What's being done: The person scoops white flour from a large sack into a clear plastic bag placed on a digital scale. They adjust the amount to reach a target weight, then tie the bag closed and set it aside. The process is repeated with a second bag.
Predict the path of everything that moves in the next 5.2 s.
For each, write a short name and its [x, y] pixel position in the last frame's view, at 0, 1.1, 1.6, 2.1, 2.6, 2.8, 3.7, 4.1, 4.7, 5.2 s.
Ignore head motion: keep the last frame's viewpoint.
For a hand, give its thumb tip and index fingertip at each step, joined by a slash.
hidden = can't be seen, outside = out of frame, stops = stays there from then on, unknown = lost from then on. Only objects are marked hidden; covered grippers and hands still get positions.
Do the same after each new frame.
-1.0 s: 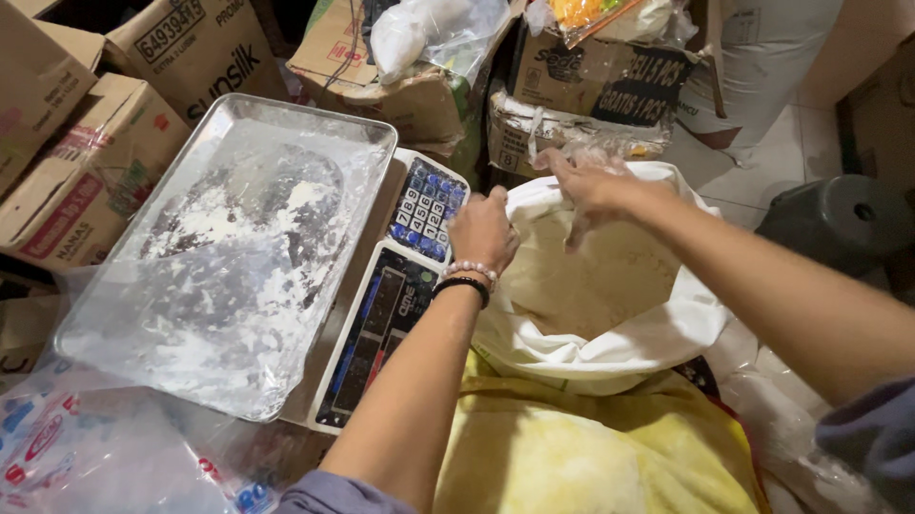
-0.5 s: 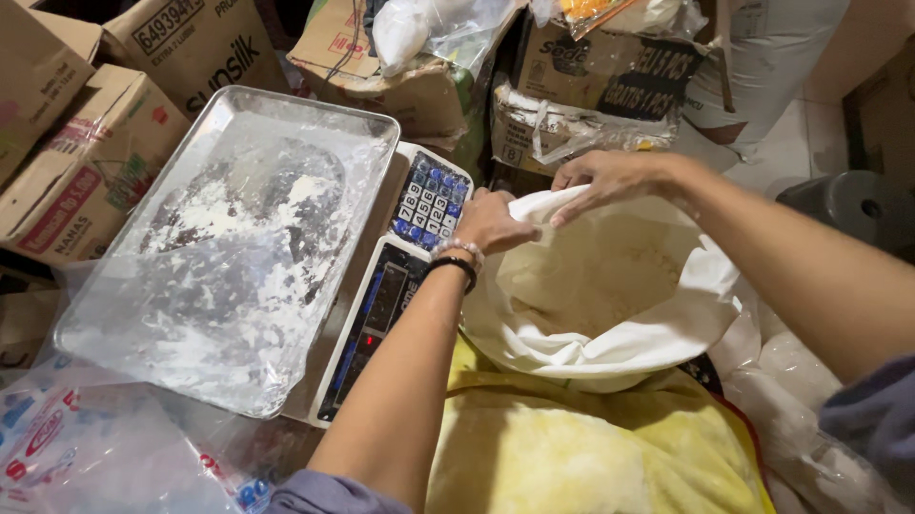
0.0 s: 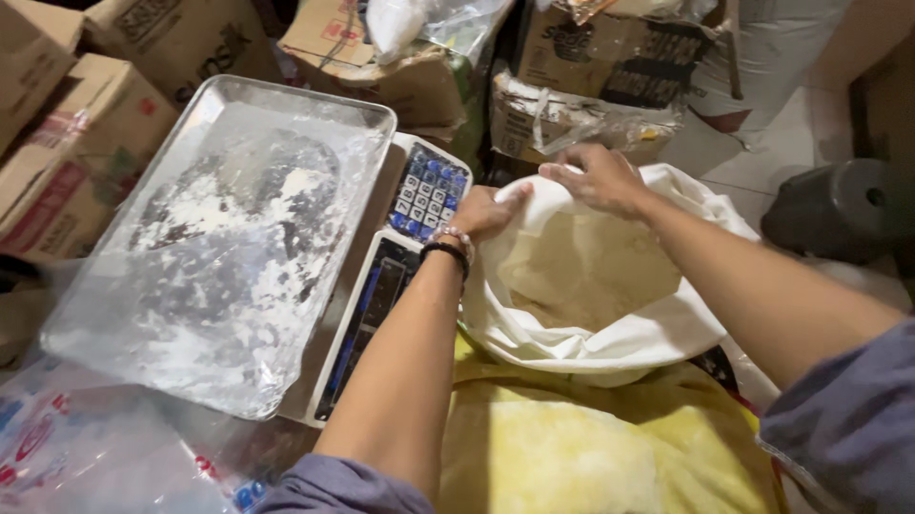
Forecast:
white flour sack: [598, 271] [595, 276] [599, 282] [597, 279] [575, 268] [576, 267] [576, 268] [583, 263] [575, 267] [573, 269]
left hand: [526, 190]/[511, 209] [531, 214]/[532, 197] [527, 207]/[526, 206] [519, 203]/[507, 216] [551, 204]/[531, 172] [552, 253]/[540, 242] [531, 313]/[468, 284] [521, 334]/[490, 307] [502, 323]/[496, 309] [497, 321]/[507, 304]
right hand: [546, 173]/[561, 171] [667, 210]/[636, 204] [657, 221]/[629, 209] [634, 247]/[653, 200] [654, 245]/[672, 234] [651, 232]/[672, 224] [648, 235]/[700, 231] [642, 233]/[702, 232] [599, 317]/[652, 292] [613, 321]/[609, 304]

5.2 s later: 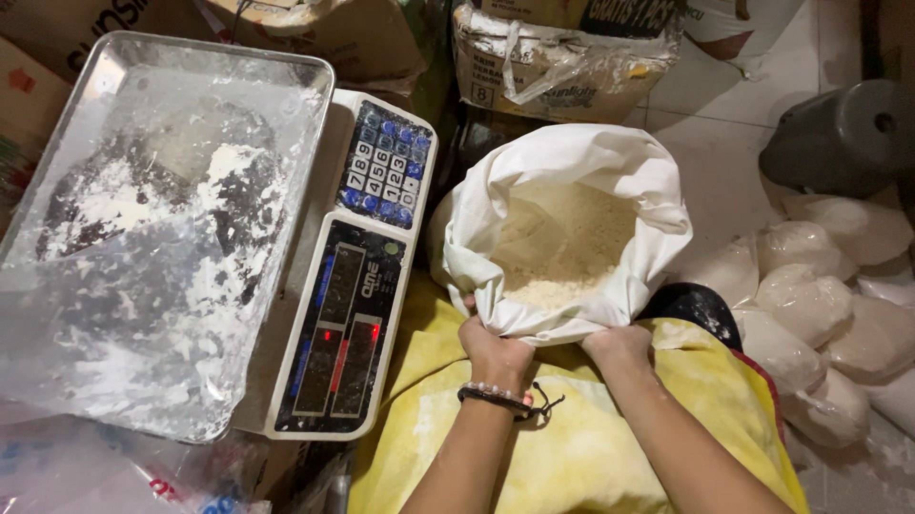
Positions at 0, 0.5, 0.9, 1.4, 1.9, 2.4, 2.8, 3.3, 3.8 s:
left hand: [480, 295]/[490, 277] [507, 284]/[452, 265] [506, 259]/[495, 231] [484, 272]/[466, 207] [480, 277]/[477, 247] [475, 270]/[454, 224] [510, 293]/[459, 219] [516, 305]/[473, 231] [519, 311]/[482, 242]
right hand: [606, 288]/[602, 268] [637, 264]/[616, 260] [569, 217]/[546, 176] [550, 143]/[525, 148] [540, 143]/[525, 158] [538, 141]/[522, 162] [531, 206]/[527, 167] [553, 338]/[546, 249] [548, 347]/[558, 264]

